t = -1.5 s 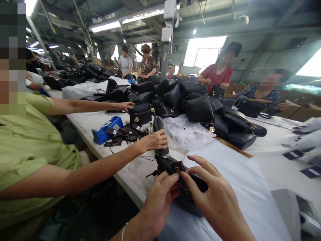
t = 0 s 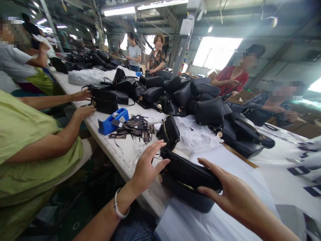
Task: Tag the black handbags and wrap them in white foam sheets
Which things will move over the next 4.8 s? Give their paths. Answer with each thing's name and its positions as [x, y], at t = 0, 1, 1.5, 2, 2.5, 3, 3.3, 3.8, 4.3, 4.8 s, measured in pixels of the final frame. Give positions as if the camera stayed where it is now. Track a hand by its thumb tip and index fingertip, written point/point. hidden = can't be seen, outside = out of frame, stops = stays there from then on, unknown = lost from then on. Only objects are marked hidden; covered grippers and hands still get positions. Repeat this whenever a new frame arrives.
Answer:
black handbag with gold zipper: [190, 181] [185, 173] [143, 104] [143, 114] stops
black handbag with gold zipper: [169, 133] [169, 133] [169, 133] [169, 133] [174, 138] [215, 159] [245, 192] [251, 205] [247, 204] [232, 201]
left hand: [168, 158]/[166, 145] [178, 167]/[179, 153] [124, 101]/[115, 91] [143, 107]/[143, 99] [168, 121]/[165, 117] [183, 148]/[187, 144] [198, 166]/[208, 161] [224, 216]/[218, 204] [234, 229]/[227, 215] [183, 177]/[200, 178]
right hand: [203, 181]/[200, 160] [226, 175]/[219, 162] unknown

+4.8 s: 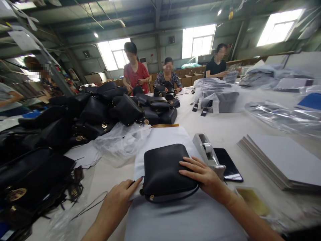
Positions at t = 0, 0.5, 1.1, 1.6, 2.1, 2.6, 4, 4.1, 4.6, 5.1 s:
white foam sheet: [173, 201] [173, 201] [173, 201] [173, 201] [173, 201] [156, 144] [171, 172] [171, 171] stops
left hand: [124, 197]/[141, 178] [140, 202]/[143, 178] [168, 190]/[168, 169] [164, 194]/[169, 170] [161, 183]/[169, 170] [171, 197]/[168, 170] [154, 190]/[156, 192] [153, 191]/[155, 193] [170, 202]/[175, 183] [166, 202]/[175, 190]
right hand: [194, 173]/[180, 173] [206, 193]/[182, 178] [244, 208]/[243, 196] [175, 142]/[174, 143] [166, 132]/[166, 131] [165, 130]/[165, 130] [197, 174]/[188, 173] [200, 178]/[188, 173] [205, 189]/[192, 186] outside/[200, 240]

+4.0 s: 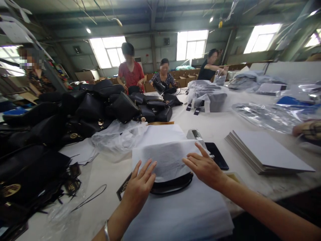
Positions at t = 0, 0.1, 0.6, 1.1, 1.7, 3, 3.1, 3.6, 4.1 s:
left hand: [153, 177]/[155, 179] [153, 178]/[154, 180] [167, 187]/[172, 171] [164, 187]/[171, 177] [170, 190]/[170, 174] [149, 176]/[158, 173] [149, 174]/[157, 171] [154, 163]/[156, 151] [166, 175]/[172, 166]
right hand: [190, 161]/[183, 162] [193, 165]/[183, 162] [197, 174]/[186, 172] [197, 228]/[193, 216] [194, 208]/[193, 211] [185, 167]/[176, 167] [185, 166]/[177, 166] [176, 161]/[178, 159] [186, 151]/[185, 147]

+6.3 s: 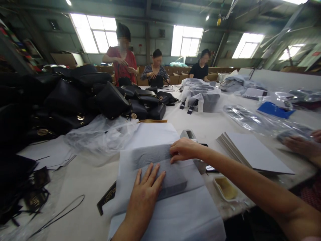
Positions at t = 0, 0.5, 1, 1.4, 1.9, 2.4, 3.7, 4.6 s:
left hand: [158, 182]/[165, 172] [158, 182]/[165, 172] [159, 182]/[165, 172] [159, 183]/[165, 172] [157, 182]/[165, 173] [158, 182]/[165, 173] [144, 172]/[143, 151] [142, 170]/[145, 155]
right hand: [171, 161]/[176, 157] [180, 152]/[178, 154] [173, 163]/[174, 162] [171, 152]/[175, 144] [200, 153]/[199, 157] [212, 166]/[206, 169] [149, 169]/[152, 168] [163, 147]/[164, 146]

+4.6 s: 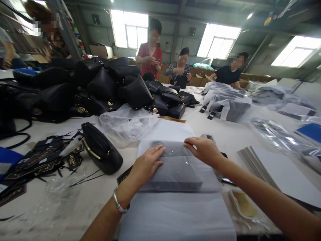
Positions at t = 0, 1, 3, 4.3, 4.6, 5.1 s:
black handbag with gold zipper: [175, 166] [173, 134] hidden [245, 130] stops
black handbag with gold zipper: [101, 149] [101, 149] [98, 150] [178, 154] [174, 163] [176, 163]
white foam sheet: [175, 166] [170, 135] hidden [242, 129] stops
left hand: [161, 160]/[166, 148] [161, 137]/[151, 122] [76, 148]/[77, 124] [133, 175]/[147, 161] [121, 178]/[142, 165] [171, 184]/[178, 167]
right hand: [185, 145]/[185, 144] [190, 132]/[188, 119] [99, 147]/[103, 144] [206, 171]/[201, 164] [196, 185]/[186, 177] [231, 198]/[228, 183]

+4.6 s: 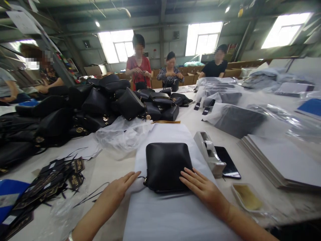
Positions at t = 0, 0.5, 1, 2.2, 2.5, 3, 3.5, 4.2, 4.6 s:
white foam sheet: [173, 197] [173, 197] [173, 197] [162, 138] [163, 135] [169, 152] [171, 159] stops
left hand: [119, 191]/[139, 174] [168, 189]/[171, 170] [164, 187]/[170, 171] [166, 189]/[168, 170] [151, 153]/[153, 138] [156, 157]/[159, 158] [151, 175]/[163, 168] [170, 189]/[175, 178] [170, 192]/[175, 183]
right hand: [192, 185]/[180, 179] [227, 194]/[221, 179] [238, 184]/[237, 180] [173, 125]/[172, 125] [179, 141]/[175, 142] [179, 164]/[174, 147] [186, 173]/[180, 171] [199, 215]/[190, 204] [194, 236]/[193, 232]

